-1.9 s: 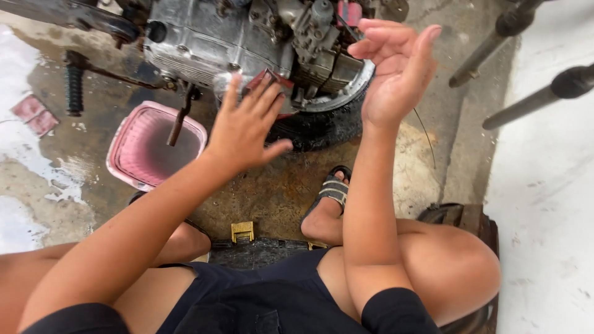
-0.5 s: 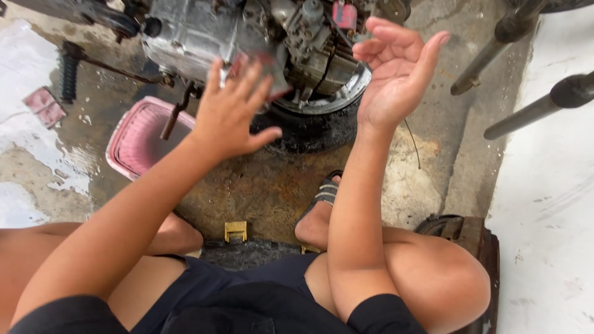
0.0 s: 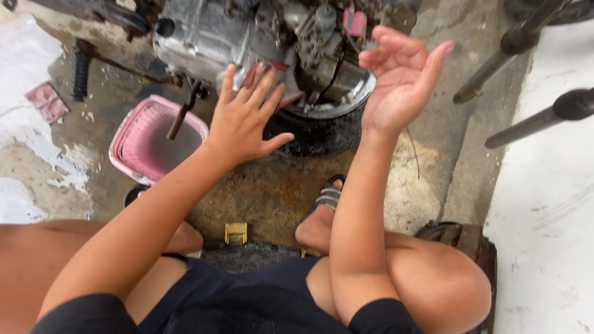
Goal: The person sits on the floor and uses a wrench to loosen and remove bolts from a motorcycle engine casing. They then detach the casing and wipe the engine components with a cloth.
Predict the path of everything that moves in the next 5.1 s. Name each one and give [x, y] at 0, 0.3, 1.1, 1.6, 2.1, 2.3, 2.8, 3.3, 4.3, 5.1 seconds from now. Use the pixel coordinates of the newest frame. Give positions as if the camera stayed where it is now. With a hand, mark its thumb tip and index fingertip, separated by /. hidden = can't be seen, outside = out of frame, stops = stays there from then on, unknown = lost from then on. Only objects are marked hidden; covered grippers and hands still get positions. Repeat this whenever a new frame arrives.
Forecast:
folded red and grey sandpaper: [272, 83] [262, 68] [257, 61] [259, 72] [244, 52] [255, 61] [218, 45] [226, 49] [229, 40] [222, 61]
left hand: [294, 138]/[283, 83] [281, 110]/[266, 62] [291, 99]/[264, 55] [298, 116]/[271, 64] [289, 96]/[253, 44] [288, 98]/[266, 55] [261, 92]/[230, 40] [268, 83]/[240, 38] [272, 83]/[241, 30] [237, 80]/[232, 53]
right hand: [446, 52]/[384, 42] [438, 52]/[373, 45] [429, 52]/[366, 46] [422, 56]/[357, 49] [451, 65]/[386, 51] [434, 60]/[368, 47] [433, 60]/[366, 48] [381, 37]/[316, 28] [317, 47]/[270, 50] [318, 46]/[270, 49]

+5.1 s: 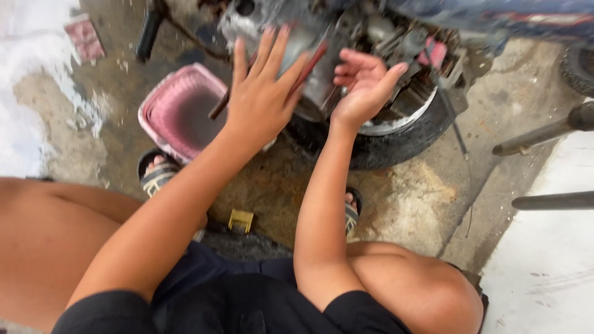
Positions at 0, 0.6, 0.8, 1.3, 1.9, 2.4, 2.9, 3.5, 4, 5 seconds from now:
folded red and grey sandpaper: [295, 58] [275, 34] [282, 41] [300, 24] [224, 56] [276, 17] [278, 30] [291, 26] [283, 32] [255, 19]
left hand: [304, 80]/[308, 52] [283, 78]/[303, 41] [289, 92]/[307, 54] [301, 77]/[320, 34] [235, 100]/[265, 72] [291, 64]/[308, 27] [286, 94]/[308, 46] [294, 87]/[314, 39] [296, 79]/[312, 41] [263, 72]/[295, 32]
right hand: [402, 72]/[348, 58] [396, 65]/[347, 58] [395, 64]/[347, 58] [395, 64]/[347, 56] [395, 65]/[347, 57] [393, 62]/[344, 56] [394, 63]/[345, 56] [393, 63]/[346, 54] [390, 62]/[345, 55] [388, 68]/[346, 61]

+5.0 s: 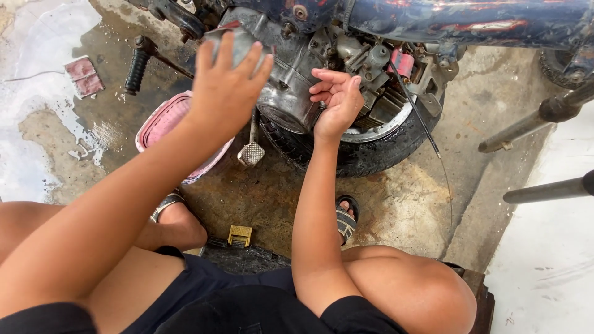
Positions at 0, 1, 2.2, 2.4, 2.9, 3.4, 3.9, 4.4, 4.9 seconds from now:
folded red and grey sandpaper: [234, 46] [243, 44] [259, 51] [243, 39] [254, 65] [255, 71] [244, 89] [260, 91] [247, 77]
left hand: [246, 92]/[272, 54] [251, 86]/[266, 63] [264, 78]/[278, 75] [251, 74]/[255, 65] [280, 100]/[277, 57] [275, 60]/[279, 48] [275, 69]/[272, 63] [285, 65]/[283, 62] [280, 59]/[278, 61]

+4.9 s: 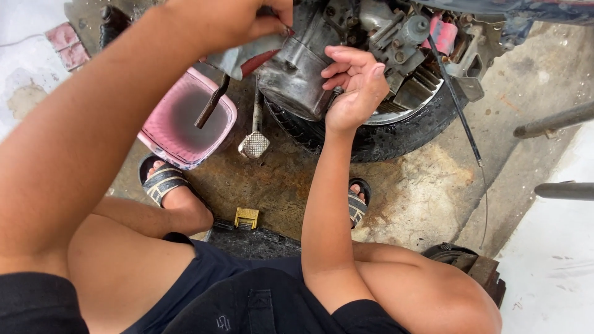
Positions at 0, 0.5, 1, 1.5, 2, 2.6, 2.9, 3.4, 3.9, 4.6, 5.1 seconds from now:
folded red and grey sandpaper: [247, 56] [251, 61] [255, 65] [255, 63] [257, 64] [277, 50] [287, 42] [283, 41] [265, 52] [241, 69] [227, 58]
right hand: [381, 71]/[334, 60] [380, 71]/[334, 60] [377, 70]/[333, 61] [380, 71]/[334, 60] [377, 69]/[335, 60] [378, 71]/[338, 64] [378, 69]/[338, 63] [376, 70]/[337, 63] [372, 68]/[336, 61] stops

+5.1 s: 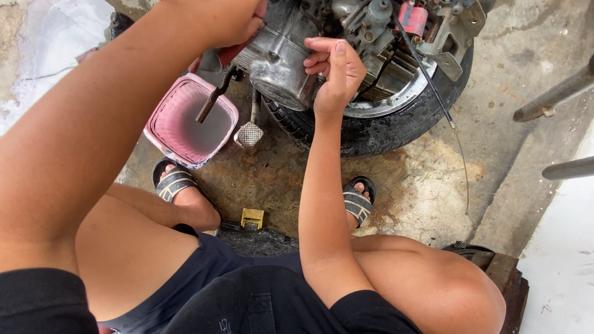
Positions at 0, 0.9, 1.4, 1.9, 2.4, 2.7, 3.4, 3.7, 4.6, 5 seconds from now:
folded red and grey sandpaper: [221, 56] [234, 68] [224, 63] [217, 60] [218, 56] [213, 59] [226, 52] [196, 37] [253, 59] [261, 51]
left hand: [257, 22]/[247, 29] [271, 34]/[263, 36] [266, 31]/[253, 37] [260, 26]/[238, 44] [260, 29]/[242, 50] [250, 20]/[238, 36] [234, 52]/[239, 35] [242, 21]/[234, 24] [203, 23]/[201, 18] [228, 34]/[213, 4]
right hand: [340, 46]/[311, 46] [338, 45]/[310, 46] [337, 44]/[310, 47] [336, 45]/[309, 47] [337, 43]/[309, 45] [337, 43]/[310, 46] [338, 44]/[309, 46] [341, 44]/[312, 46] [281, 56]/[253, 39] [246, 83]/[255, 29]

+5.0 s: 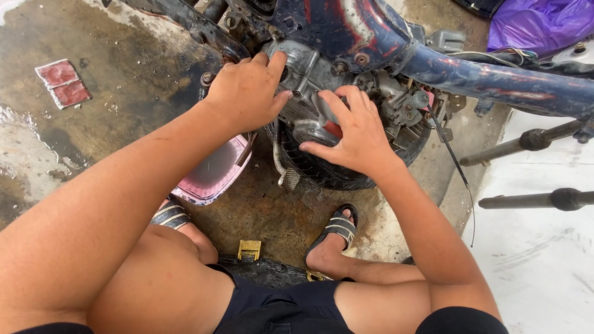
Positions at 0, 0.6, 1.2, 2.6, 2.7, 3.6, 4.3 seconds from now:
folded red and grey sandpaper: [325, 116] [328, 105] [331, 107] [330, 109] [327, 111] [322, 100] [319, 103]
right hand: [307, 141]/[320, 97] [325, 115]/[328, 112] [330, 117]/[335, 126] [328, 119]/[325, 111] [324, 119]/[318, 97] [322, 109]/[328, 120] [320, 107]/[330, 119]

